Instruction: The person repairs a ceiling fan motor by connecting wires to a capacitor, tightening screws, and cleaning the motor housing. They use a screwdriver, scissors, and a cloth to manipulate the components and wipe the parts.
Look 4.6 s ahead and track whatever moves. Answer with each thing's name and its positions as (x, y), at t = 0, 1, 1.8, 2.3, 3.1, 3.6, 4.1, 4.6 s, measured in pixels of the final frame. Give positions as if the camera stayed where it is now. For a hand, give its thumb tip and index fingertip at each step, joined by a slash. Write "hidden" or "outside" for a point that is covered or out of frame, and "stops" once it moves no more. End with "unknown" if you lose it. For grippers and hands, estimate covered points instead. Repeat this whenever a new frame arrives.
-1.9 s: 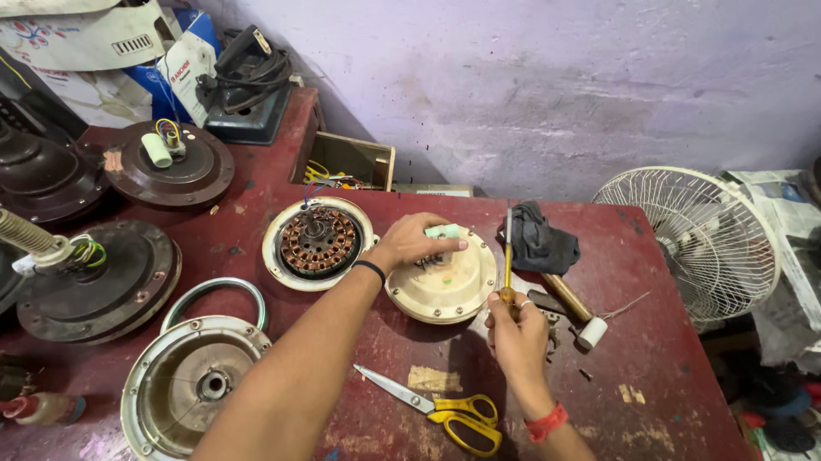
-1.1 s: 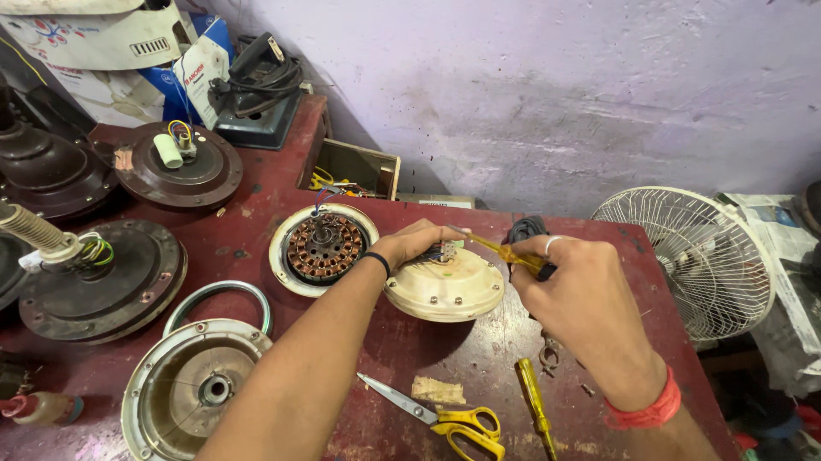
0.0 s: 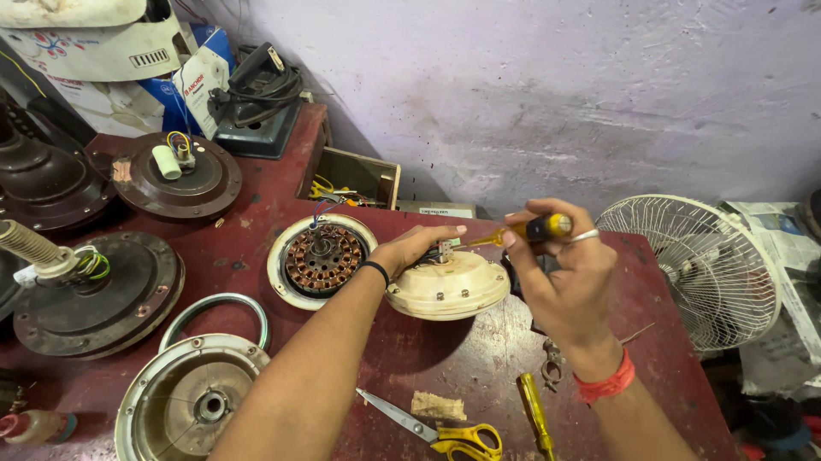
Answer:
yellow screwdriver with black grip: (511, 234) (505, 247) (497, 246) (500, 247) (493, 251) stops
right hand: (512, 233)/(531, 205) (500, 253)/(510, 233) (489, 252)/(506, 233) (492, 252)/(507, 238) (499, 249)/(508, 239) (498, 274)/(494, 256) (490, 258)/(500, 253) (492, 264)/(487, 249)

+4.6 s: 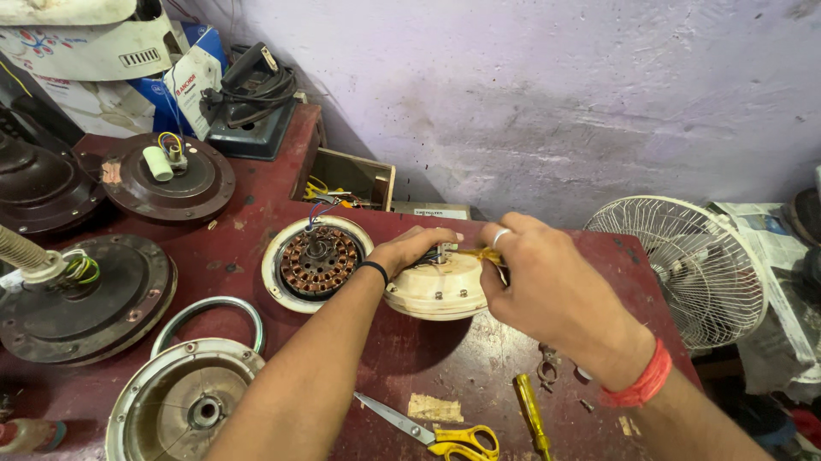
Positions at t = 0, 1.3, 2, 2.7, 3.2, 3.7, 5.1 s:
yellow screwdriver with black grip: (490, 255) (487, 257) (485, 249) (483, 251) (468, 254) (465, 254) (490, 265)
left hand: (459, 237)/(452, 258) (457, 231)/(455, 248) (455, 228)/(461, 242) (451, 233)/(450, 250) (450, 237)/(448, 255) (448, 233)/(449, 249) (453, 243)/(443, 252)
right hand: (490, 266)/(485, 251) (494, 249)/(506, 249) (497, 253)/(486, 237) (496, 255)/(488, 247) (489, 253)/(505, 258) (482, 258)/(499, 264) (510, 265)/(528, 267)

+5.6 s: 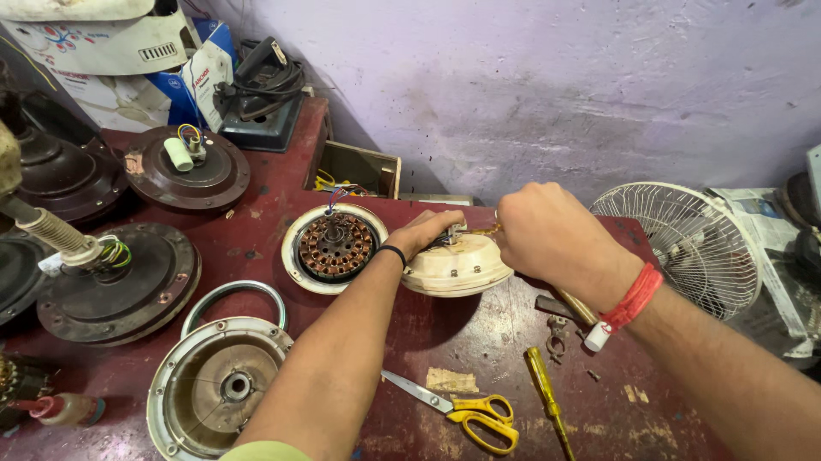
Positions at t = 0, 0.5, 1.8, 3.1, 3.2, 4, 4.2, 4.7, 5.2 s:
cream ceiling fan motor with green capacitor: (455, 262) (455, 269) (465, 267) (463, 285) stops
yellow screwdriver with black grip: (493, 230) (486, 238) (534, 233) (471, 296) (471, 301) (473, 302) (466, 305) (474, 302) (490, 279)
left hand: (461, 219)/(455, 232) (465, 226)/(460, 243) (475, 227)/(457, 235) (468, 261)/(461, 221) (446, 277)/(454, 261) (453, 283)/(456, 275) stops
right hand: (513, 237)/(526, 236) (512, 248)/(529, 245) (546, 236)/(555, 235) (467, 301)/(467, 285) (473, 304)/(469, 283) (471, 293)/(468, 274) (467, 299)/(465, 282) (473, 301)/(468, 279) (463, 298)/(469, 290)

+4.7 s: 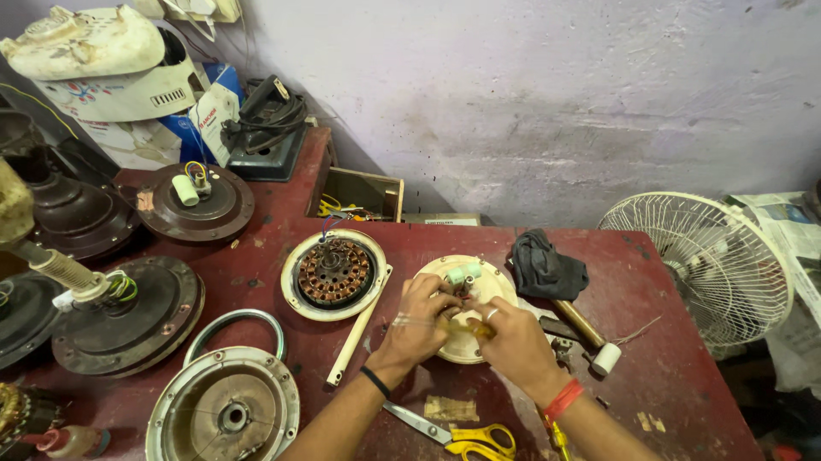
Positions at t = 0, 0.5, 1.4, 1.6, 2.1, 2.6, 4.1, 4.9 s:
yellow screwdriver with black grip: (475, 327) (492, 300) (464, 327) (467, 327) (523, 277) (500, 277) stops
right hand: (474, 325)/(468, 303) (465, 322)/(471, 313) (476, 329)/(465, 306) (473, 329)/(468, 305) (499, 279)/(492, 284) (483, 285)/(481, 292) (480, 285)/(480, 300) (480, 286)/(480, 302)

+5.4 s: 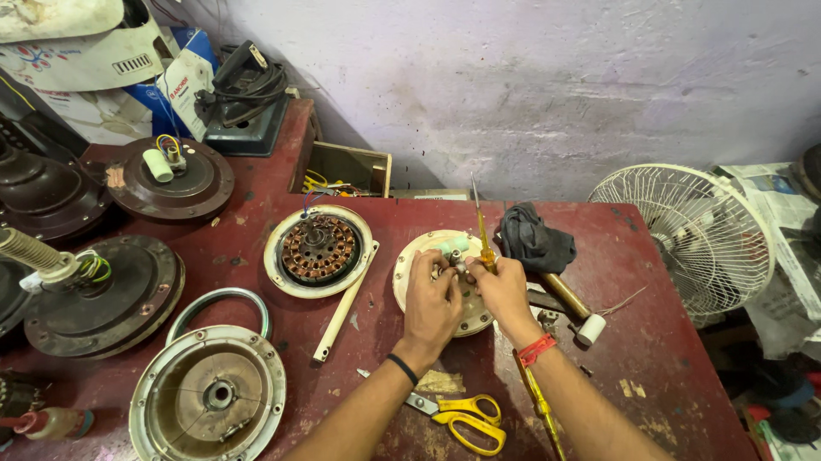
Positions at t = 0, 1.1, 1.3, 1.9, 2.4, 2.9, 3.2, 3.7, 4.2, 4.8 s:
yellow screwdriver with black grip: (486, 254) (464, 275) (475, 259) (453, 312) (495, 358) outside stops
yellow-handled scissors: (437, 410) (437, 410) (437, 410) (437, 410) (437, 410) (443, 415) (445, 417) (506, 338) (479, 301) (473, 303)
left hand: (455, 281)/(455, 271) (430, 296)/(448, 280) (438, 289)/(446, 277) (444, 287)/(448, 279) (443, 279)/(445, 268) (442, 266)/(439, 260) (440, 260)/(443, 255) (438, 261)/(444, 259) (442, 268)/(446, 264) (447, 275)/(445, 272)
right hand: (469, 260)/(469, 272) (456, 285)/(464, 289) (462, 278)/(461, 291) (471, 304)/(457, 280) (475, 359)/(491, 362) (453, 410)/(460, 385) (469, 452)/(468, 427) (525, 384)/(503, 329) (489, 354)/(481, 293) (453, 352)/(482, 294)

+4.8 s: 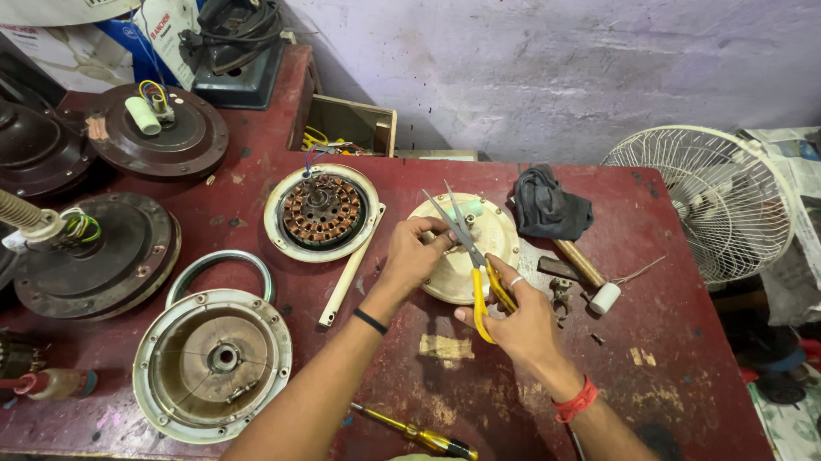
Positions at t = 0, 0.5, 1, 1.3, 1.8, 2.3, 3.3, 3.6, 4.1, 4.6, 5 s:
yellow-handled scissors: (480, 265) (482, 266) (482, 268) (484, 269) (484, 275) (496, 282) (451, 351) (452, 342) (433, 365) stops
left hand: (453, 236)/(451, 233) (452, 237)/(449, 230) (457, 239)/(454, 233) (448, 245)/(456, 234) (453, 237)/(450, 232) (456, 242)/(456, 235) (453, 235)/(460, 217) (450, 232)/(452, 212) (450, 228)/(447, 220) (450, 242)/(456, 229) (456, 240)/(462, 230)
right hand: (458, 315)/(489, 256) (468, 315)/(496, 260) (468, 315)/(492, 258) (470, 322)/(494, 256) (471, 315)/(493, 265) (474, 327)/(502, 272) (487, 389)/(463, 359) (498, 374)/(494, 366) (460, 244)/(456, 235) (464, 243)/(463, 231) (473, 233)/(468, 238)

